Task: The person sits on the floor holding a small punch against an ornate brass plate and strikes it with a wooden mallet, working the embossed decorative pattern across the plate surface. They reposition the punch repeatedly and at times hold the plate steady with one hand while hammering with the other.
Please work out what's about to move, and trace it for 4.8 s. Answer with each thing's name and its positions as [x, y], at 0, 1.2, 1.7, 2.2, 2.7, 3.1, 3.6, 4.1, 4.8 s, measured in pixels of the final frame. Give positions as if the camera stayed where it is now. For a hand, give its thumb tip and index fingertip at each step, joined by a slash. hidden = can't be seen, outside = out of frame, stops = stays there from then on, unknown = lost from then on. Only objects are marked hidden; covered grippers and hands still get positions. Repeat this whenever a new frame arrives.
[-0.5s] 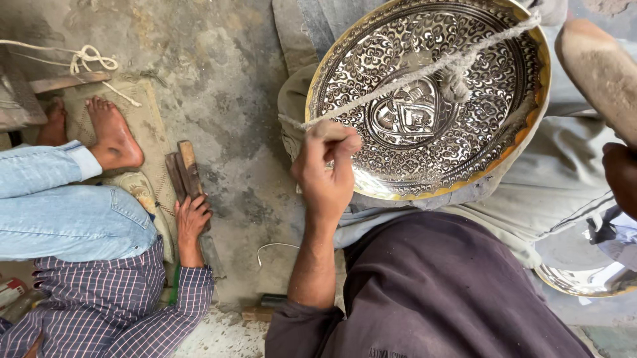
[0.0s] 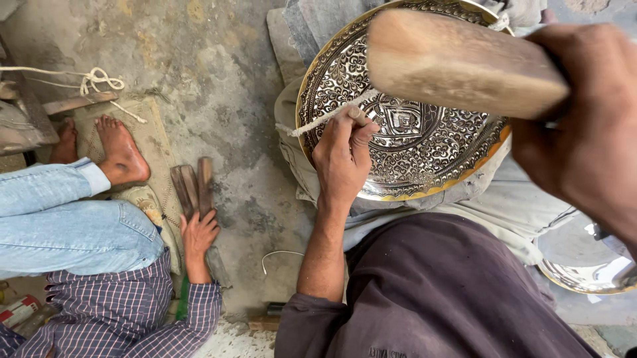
wooden mallet bar: [488, 68] outside outside [606, 48] outside outside [551, 34] [527, 44] [534, 43]
small punch tool: [359, 117] [300, 133] [295, 100] [285, 140] [358, 137] [421, 94] [424, 90] [422, 103] [423, 100]
left hand: [374, 122]/[363, 118] [314, 142]/[301, 129] [307, 109]/[293, 89] [301, 144]/[290, 131] [389, 138]/[362, 124] [445, 96]/[432, 91] [444, 93]/[429, 91] [443, 92]/[430, 90] [448, 93]/[434, 94]
right hand: [531, 103]/[540, 52] [587, 203]/[597, 193] [571, 155]/[568, 96] [594, 16]/outside [607, 154]/[625, 142] outside [633, 44]/outside outside [636, 49]/outside

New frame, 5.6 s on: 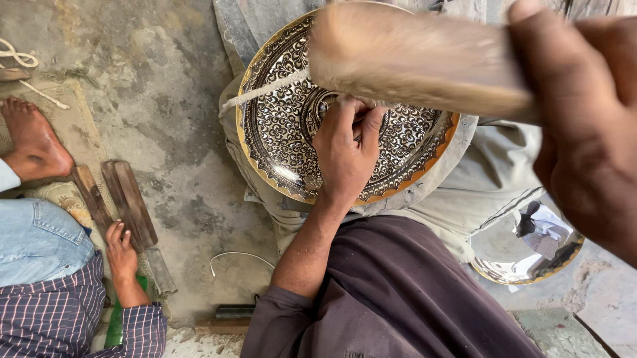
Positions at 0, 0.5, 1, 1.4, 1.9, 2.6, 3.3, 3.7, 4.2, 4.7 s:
wooden mallet bar: [458, 65] [465, 82] [457, 76] [462, 84] [476, 59] [481, 93] [484, 98] [487, 96] [492, 94] [573, 116]
small punch tool: [360, 109] [362, 114] [359, 122] [360, 122] [371, 102] [375, 114] [381, 113] [382, 115] [384, 108] [448, 106]
left hand: [383, 106]/[372, 104] [384, 108]/[371, 99] [380, 109]/[370, 101] [384, 112]/[373, 100] [387, 112]/[374, 97] [388, 117]/[381, 101] [389, 120]/[382, 109] [392, 122]/[384, 101] [392, 123]/[386, 96] [422, 120]/[442, 99]
right hand: [534, 79]/[512, 17] [527, 92]/[499, 37] [524, 93]/[513, 32] [514, 96]/[501, 38] [533, 93]/[512, 40] [567, 112]/[531, 53] [557, 87]/[539, 52] [558, 101]/[544, 63] [559, 116]/[549, 65] [550, 163]/[578, 144]

